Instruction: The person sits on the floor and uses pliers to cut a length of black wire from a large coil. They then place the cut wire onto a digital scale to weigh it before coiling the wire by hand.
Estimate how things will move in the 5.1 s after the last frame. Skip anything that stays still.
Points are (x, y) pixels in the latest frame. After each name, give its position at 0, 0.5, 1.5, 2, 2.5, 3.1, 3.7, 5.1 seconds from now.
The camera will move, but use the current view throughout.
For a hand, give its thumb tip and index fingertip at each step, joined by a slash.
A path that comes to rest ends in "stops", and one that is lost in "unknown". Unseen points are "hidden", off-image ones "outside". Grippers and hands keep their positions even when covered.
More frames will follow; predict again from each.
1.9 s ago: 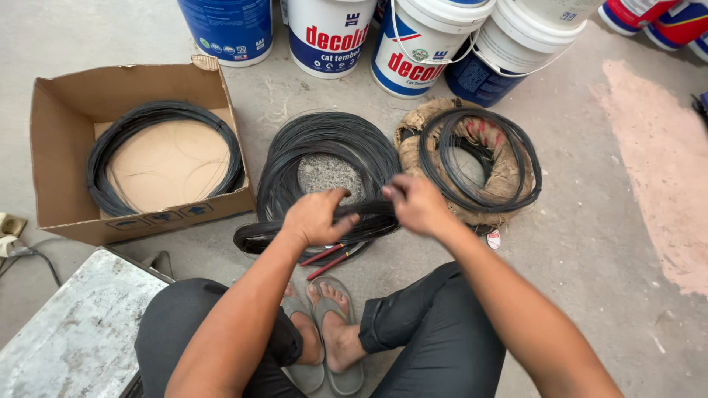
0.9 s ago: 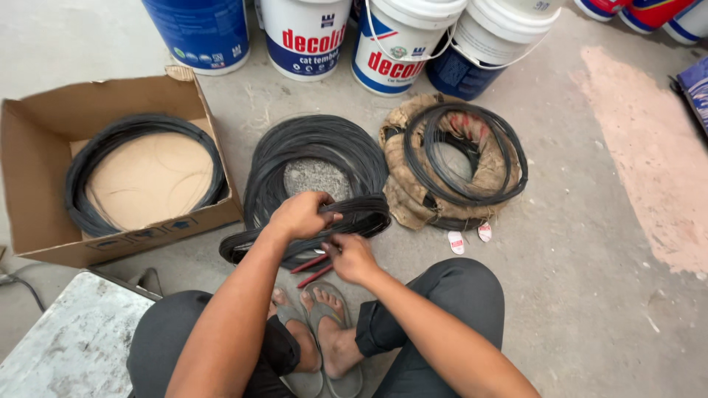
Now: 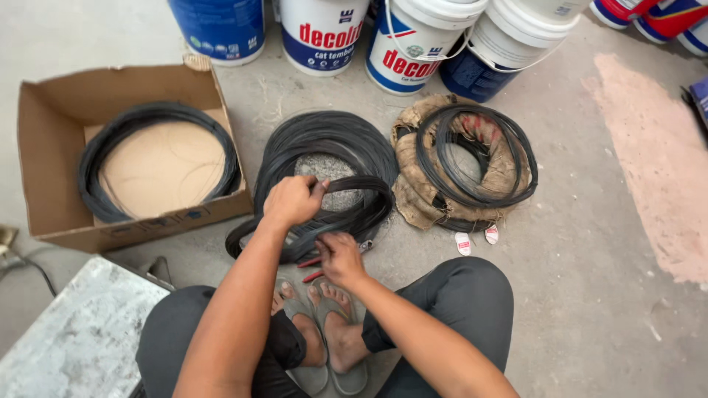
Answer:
small black wire coil: (312, 219) (314, 222) (318, 217) (321, 212) (320, 213) (325, 230) stops
left hand: (323, 185)/(316, 193) (333, 196)/(325, 204) (332, 189)/(321, 200) (330, 184)/(319, 195) (329, 182)/(318, 195) (348, 228)/(340, 212) (354, 217)/(335, 217) (357, 209)/(350, 206)
right hand: (316, 242)/(316, 242) (321, 219)/(325, 217) (395, 179)/(405, 185) (344, 229)/(340, 220) (392, 255)/(382, 257) (342, 132)/(354, 133) (344, 258)/(354, 249) (366, 204)/(371, 210)

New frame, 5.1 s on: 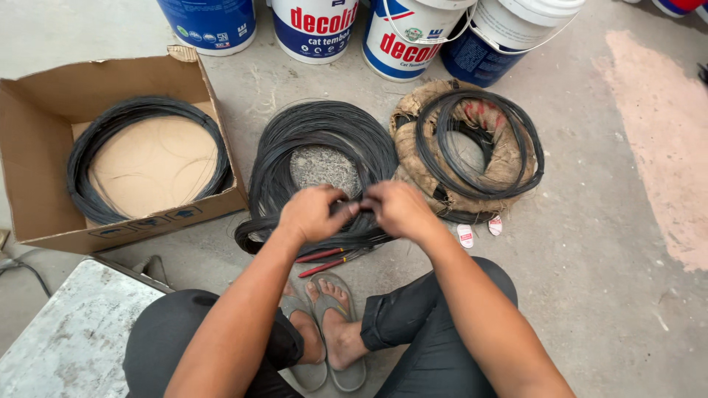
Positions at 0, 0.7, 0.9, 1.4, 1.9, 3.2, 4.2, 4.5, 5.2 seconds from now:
left hand: (354, 208)/(347, 204) (353, 211)/(353, 196) (350, 204)/(352, 195) (352, 217)/(356, 186) (351, 212)/(340, 212) (356, 211)/(352, 201) (351, 196)/(340, 180) (350, 212)/(352, 188) (327, 197)/(321, 197)
right hand: (364, 201)/(370, 208) (344, 243)/(353, 227) (355, 241)/(352, 219) (354, 185)/(353, 184) (339, 235)/(351, 224) (337, 242)/(348, 240) (352, 195)/(353, 199) (352, 192)/(350, 191) (376, 197)/(379, 175)

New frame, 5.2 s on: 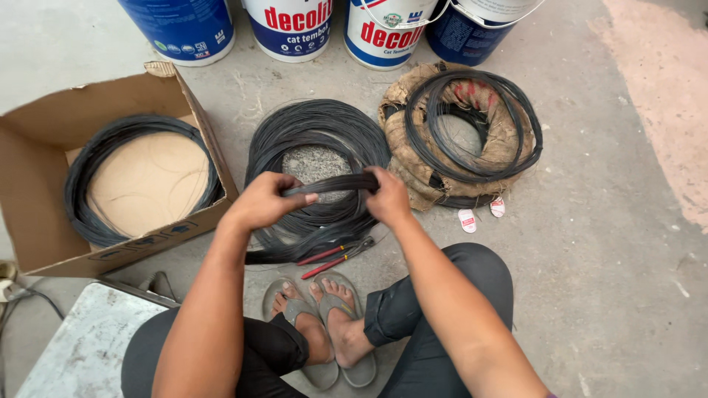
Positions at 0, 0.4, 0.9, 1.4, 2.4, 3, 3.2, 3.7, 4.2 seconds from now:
small black wire coil: (310, 218) (309, 189) (335, 221) (333, 190) (329, 204) (276, 211) (298, 217) (303, 220) (297, 216)
left hand: (310, 200)/(305, 200) (291, 208)/(270, 147) (316, 202)/(308, 206) (322, 188)/(308, 199) (297, 194)/(291, 182) (311, 203)/(310, 185) (310, 207)/(306, 198) (327, 209)/(318, 198) (285, 199)/(271, 198)
right hand: (364, 193)/(365, 171) (340, 172)/(352, 166) (338, 194)/(338, 179) (378, 181)/(385, 130) (364, 198)/(364, 186) (312, 211)/(324, 195) (342, 218)/(336, 191) (327, 216)/(331, 185) (371, 169)/(371, 169)

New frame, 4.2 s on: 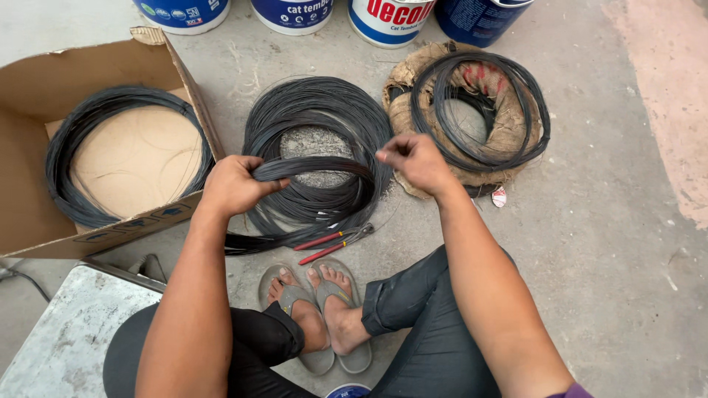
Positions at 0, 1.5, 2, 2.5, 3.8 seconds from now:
left hand: (286, 186)/(271, 184) (293, 183)/(277, 186) (299, 186)/(283, 189) (292, 203)/(280, 185) (323, 203)/(297, 199)
right hand: (378, 155)/(378, 155) (389, 174)/(385, 173) (354, 191)/(358, 134) (332, 193)/(338, 183) (386, 162)/(387, 167)

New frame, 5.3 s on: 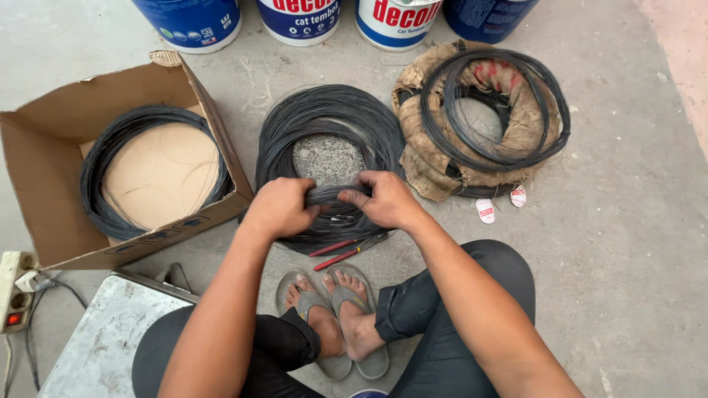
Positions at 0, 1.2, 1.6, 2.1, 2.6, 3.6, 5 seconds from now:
small black wire coil: (321, 218) (334, 208) (348, 211) (345, 203) (337, 203) (346, 215) (344, 209)
left hand: (324, 208)/(311, 199) (327, 203)/(319, 186) (340, 211)/(333, 190) (330, 198)/(318, 189) (322, 193)/(309, 195) (344, 210)/(346, 190) (330, 204)/(307, 200)
right hand: (340, 195)/(356, 196) (368, 189)/(370, 195) (393, 128)/(390, 132) (400, 140)/(401, 142) (349, 255)/(356, 255) (363, 193)/(338, 149) (345, 213)/(339, 172)

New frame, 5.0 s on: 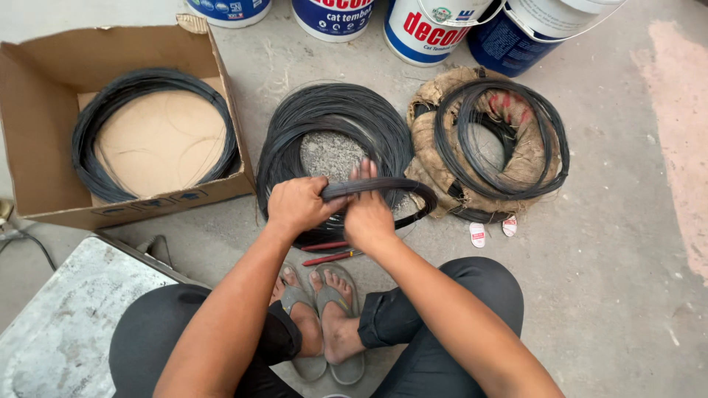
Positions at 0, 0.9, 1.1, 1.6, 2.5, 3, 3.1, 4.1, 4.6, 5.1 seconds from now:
small black wire coil: (356, 210) (353, 209) (356, 210) (350, 214) (362, 226) (348, 218) (353, 218) (353, 191) (308, 219) (338, 211)
left hand: (344, 203)/(320, 194) (336, 203)/(328, 196) (329, 200)/(325, 192) (332, 203)/(331, 194) (342, 211)/(336, 201) (375, 215)/(365, 195) (369, 213)/(365, 176) (335, 177)/(326, 174) (345, 217)/(337, 206) (339, 207)/(323, 202)
right hand: (354, 214)/(356, 172) (387, 183)/(387, 183) (384, 218)/(370, 210) (390, 201)/(389, 165) (375, 216)/(379, 212) (370, 217)/(378, 196) (376, 213)/(380, 198) (421, 205)/(428, 185) (353, 215)/(364, 211) (369, 194)/(384, 191)

